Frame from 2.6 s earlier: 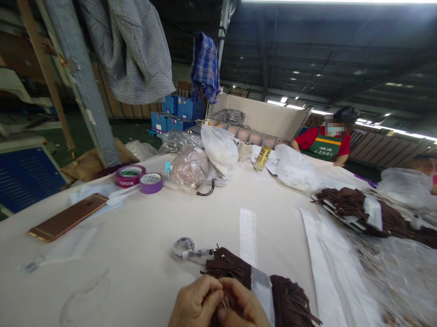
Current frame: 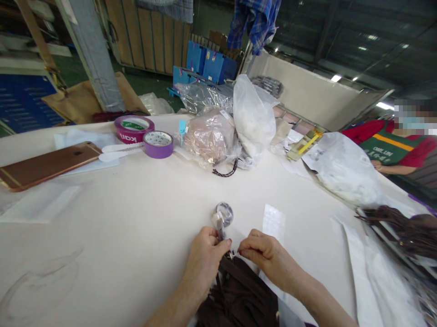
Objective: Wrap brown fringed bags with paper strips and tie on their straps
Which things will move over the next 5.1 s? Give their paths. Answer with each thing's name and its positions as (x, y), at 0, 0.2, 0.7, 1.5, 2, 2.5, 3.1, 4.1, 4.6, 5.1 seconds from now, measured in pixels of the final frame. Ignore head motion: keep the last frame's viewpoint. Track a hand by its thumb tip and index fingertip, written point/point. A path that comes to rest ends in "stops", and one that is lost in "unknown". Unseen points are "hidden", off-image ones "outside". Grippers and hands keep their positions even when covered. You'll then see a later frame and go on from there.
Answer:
brown fringed bag with white paper band: (246, 298) (244, 297) (245, 299) (244, 300) (248, 304) (247, 304) (253, 309) outside outside (266, 319)
hang tag with white string: hidden hidden hidden hidden hidden hidden hidden (282, 280) (279, 276) (275, 271)
left hand: (228, 239)/(223, 239) (228, 239)/(223, 239) (228, 239)/(224, 238) (223, 240)/(222, 243) (216, 272)/(223, 274) (221, 261)/(226, 268) (216, 263)/(226, 266) (214, 264)/(214, 269) unknown
right hand: (241, 248)/(238, 261) (241, 249)/(239, 262) (242, 250)/(240, 263) (235, 253)/(234, 264) (235, 256)/(232, 264) (235, 256)/(232, 264) (225, 247)/(230, 263) (221, 276)/(213, 276) unknown

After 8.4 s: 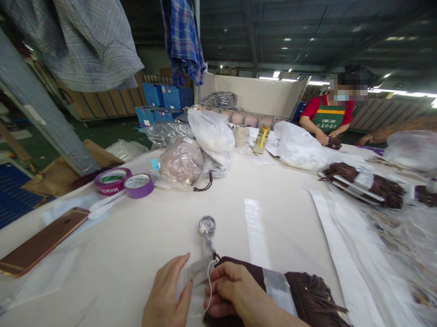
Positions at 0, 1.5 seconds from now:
brown fringed bag with white paper band: (273, 292) (260, 287)
coiled strap in clear wrap: (207, 226) (224, 220)
hang tag with white string: (199, 272) (176, 279)
left hand: (188, 280)/(192, 262) (207, 279)/(221, 260)
right hand: (216, 290)/(210, 279) (238, 230)/(228, 221)

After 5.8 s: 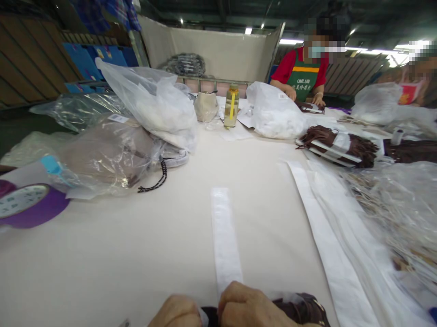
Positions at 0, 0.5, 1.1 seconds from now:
brown fringed bag with white paper band: (266, 314) outside outside
right hand: outside outside outside/(221, 315)

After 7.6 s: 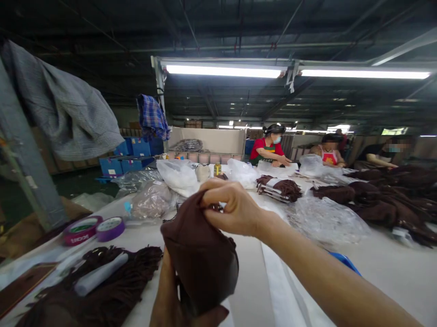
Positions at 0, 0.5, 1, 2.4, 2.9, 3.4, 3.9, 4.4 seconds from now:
brown fringed bag: (200, 254) (195, 299) (203, 292) (226, 279) (220, 289) (215, 291) (214, 297) (213, 297)
right hand: (206, 212)/(205, 223) (198, 273)/(195, 277) (225, 261)/(228, 264) (274, 294)/(266, 279) (246, 286)/(250, 288) (243, 295)/(254, 297) (242, 308)/(243, 289) (242, 295)/(236, 289)

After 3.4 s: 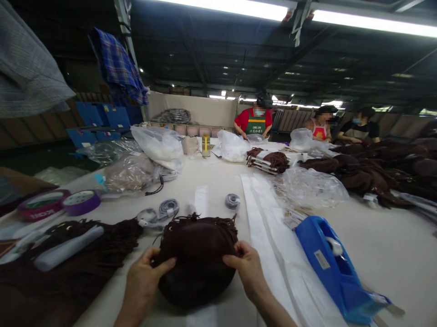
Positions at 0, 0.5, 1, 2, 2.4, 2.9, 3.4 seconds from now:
brown fringed bag: (198, 259) (197, 264) (195, 265) (190, 266) (197, 265) (197, 268) (196, 265)
left hand: (177, 262)/(163, 267) (163, 271)/(162, 262) (164, 273)/(158, 277) (174, 253)/(169, 252) (170, 260)/(170, 269) (173, 261)/(168, 266) (166, 266)/(160, 270)
right hand: (226, 261)/(237, 261) (225, 273)/(227, 255) (225, 262)/(220, 256) (226, 272)/(233, 268) (227, 270)/(231, 264) (227, 275)/(231, 265) (224, 277)/(234, 279)

